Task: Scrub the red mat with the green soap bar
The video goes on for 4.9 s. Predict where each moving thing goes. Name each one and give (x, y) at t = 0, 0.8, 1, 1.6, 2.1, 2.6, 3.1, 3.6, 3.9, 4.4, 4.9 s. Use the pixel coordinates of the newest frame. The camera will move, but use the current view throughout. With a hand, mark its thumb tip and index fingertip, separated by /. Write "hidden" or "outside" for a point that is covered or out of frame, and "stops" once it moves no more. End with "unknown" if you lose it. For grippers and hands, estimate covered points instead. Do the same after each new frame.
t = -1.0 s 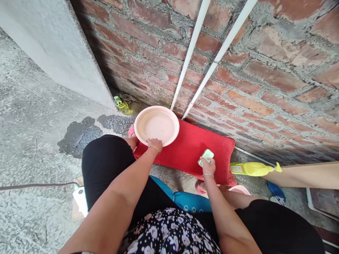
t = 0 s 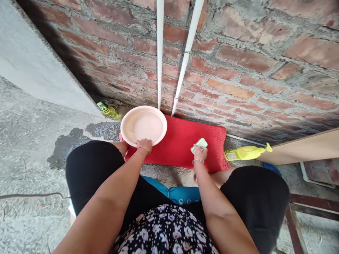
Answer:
pale green soap bar: (190, 139) (200, 146) (189, 139) (179, 146) (171, 152) (189, 148) (164, 144) (201, 155) (170, 167) (190, 155) (173, 144)

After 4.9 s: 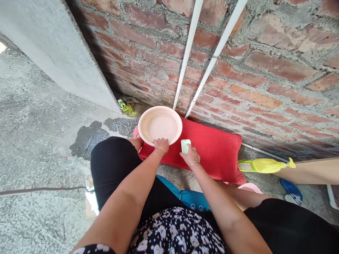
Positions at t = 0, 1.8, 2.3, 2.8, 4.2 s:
pale green soap bar: (186, 147) (206, 155) (238, 172) (185, 157) (194, 153)
right hand: (181, 152)/(188, 144) (200, 161)/(206, 155) (230, 166)/(240, 168) (186, 166)/(187, 156) (193, 161)/(197, 153)

